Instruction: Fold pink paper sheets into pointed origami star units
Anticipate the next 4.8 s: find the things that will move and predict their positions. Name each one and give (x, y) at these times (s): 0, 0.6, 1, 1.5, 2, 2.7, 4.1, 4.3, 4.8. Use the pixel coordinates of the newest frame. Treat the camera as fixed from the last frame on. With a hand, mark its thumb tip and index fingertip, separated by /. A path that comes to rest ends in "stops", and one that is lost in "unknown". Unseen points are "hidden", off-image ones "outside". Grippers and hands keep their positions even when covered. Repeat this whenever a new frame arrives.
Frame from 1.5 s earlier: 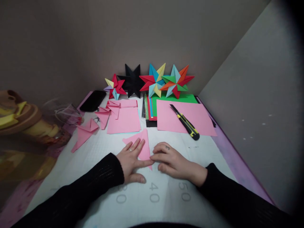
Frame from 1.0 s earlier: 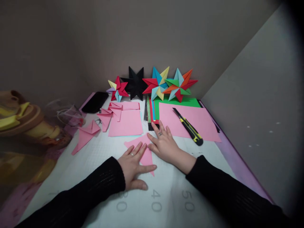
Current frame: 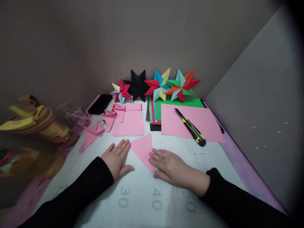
pink folded paper triangle: (145, 148) (145, 148) (140, 151) (138, 139) (153, 132) (153, 132) (137, 127) (144, 136) (134, 130)
left hand: (133, 167)/(131, 144) (140, 177)/(145, 162) (136, 163)/(139, 161) (134, 152)/(128, 139) (152, 148)/(148, 157) (148, 145)/(145, 148) (142, 139)/(140, 143) (149, 149)/(147, 153) (143, 140)/(141, 144)
right hand: (154, 174)/(149, 162) (155, 163)/(149, 150) (157, 152)/(155, 148) (149, 154)/(143, 146) (148, 144)/(149, 145) (149, 145)/(149, 147) (146, 148)/(149, 151) (151, 141)/(155, 147) (160, 136)/(159, 134)

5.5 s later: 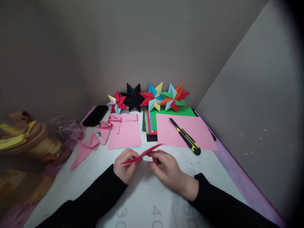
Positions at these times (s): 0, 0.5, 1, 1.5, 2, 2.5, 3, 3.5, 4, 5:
pink folded paper triangle: (142, 156) (142, 174) (139, 175) (136, 179) (128, 152) (135, 147) (130, 149) (129, 143) stops
left hand: (139, 158)/(140, 160) (135, 161)/(136, 161) (136, 160)/(136, 160) (140, 167)/(140, 165) (142, 158)/(140, 159) (149, 163)/(146, 160) (145, 159)/(143, 163) (142, 154)/(141, 160) (140, 152)/(134, 163) (142, 154)/(140, 162)
right hand: (152, 163)/(147, 156) (154, 174)/(147, 165) (154, 174)/(144, 164) (154, 167)/(151, 156) (151, 163)/(148, 163) (149, 159)/(147, 156) (147, 159)/(150, 157) (144, 162)/(148, 169) (144, 163)/(146, 166) (145, 163)/(149, 167)

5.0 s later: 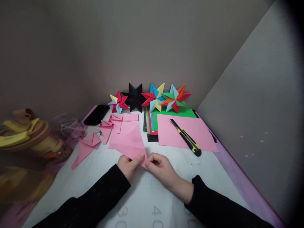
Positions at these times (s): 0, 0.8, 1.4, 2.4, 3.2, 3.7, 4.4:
pink folded paper triangle: (131, 142) (137, 149) (136, 149) (142, 150) (152, 149) (152, 166) (149, 165)
left hand: (143, 154)/(141, 162) (145, 158)/(145, 163) (140, 151)/(140, 152) (146, 160)/(144, 157) (138, 157)/(137, 152) (140, 163)/(142, 157) (139, 162)/(144, 157)
right hand: (146, 163)/(150, 167) (147, 159)/(151, 163) (146, 164)/(153, 169) (161, 141)/(161, 145) (149, 159)/(147, 163) (152, 163)/(145, 158) (154, 162)/(147, 153)

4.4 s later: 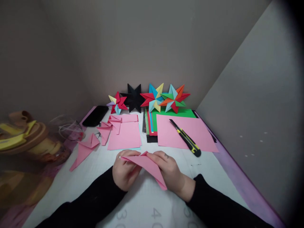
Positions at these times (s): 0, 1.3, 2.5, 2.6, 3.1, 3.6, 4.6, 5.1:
pink folded paper triangle: (148, 166) (156, 144) (159, 144) (157, 141) (150, 146) (148, 148) (146, 151) (143, 152)
left hand: (138, 164)/(143, 158) (142, 163)/(145, 158) (145, 161)/(141, 161) (146, 161)/(140, 159) (147, 161)/(143, 164) (143, 158)/(140, 163) (145, 160)/(139, 168) (146, 161)/(144, 167)
right hand: (153, 163)/(146, 154) (149, 159)/(147, 162) (148, 160)/(147, 163) (148, 160)/(147, 164) (147, 161)/(148, 164) (145, 163)/(147, 167) (146, 170)/(149, 173) (145, 173)/(148, 177)

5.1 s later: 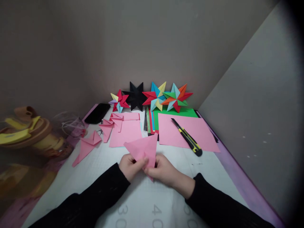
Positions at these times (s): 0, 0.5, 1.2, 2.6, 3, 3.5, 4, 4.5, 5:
pink folded paper triangle: (144, 149) (148, 148) (139, 140) (147, 142) (144, 143) (144, 143) (141, 145) (144, 143) (139, 142)
left hand: (148, 158)/(146, 165) (149, 159)/(145, 162) (138, 148)/(132, 157) (142, 154)/(139, 158) (133, 145)/(131, 148) (123, 137)/(123, 138) (129, 139)/(128, 149) (141, 152)/(141, 150) (143, 153)/(142, 157)

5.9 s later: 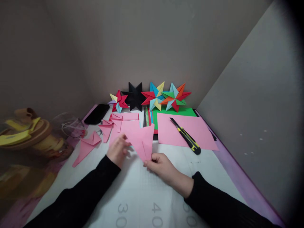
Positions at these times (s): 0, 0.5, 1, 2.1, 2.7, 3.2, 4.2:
pink folded paper triangle: (142, 141) (146, 153) (139, 144) (138, 141) (142, 161) (146, 152) (151, 145)
left hand: (128, 139)/(131, 138) (149, 165)/(147, 168) (144, 153)/(143, 160) (136, 147)/(133, 152) (138, 152)/(139, 146) (138, 150)/(137, 139) (137, 154)/(136, 153)
right hand: (143, 163)/(148, 169) (154, 148)/(157, 154) (145, 161)/(149, 159) (153, 150)/(154, 152) (158, 145)/(159, 141) (154, 153)/(151, 152) (157, 152)/(159, 153)

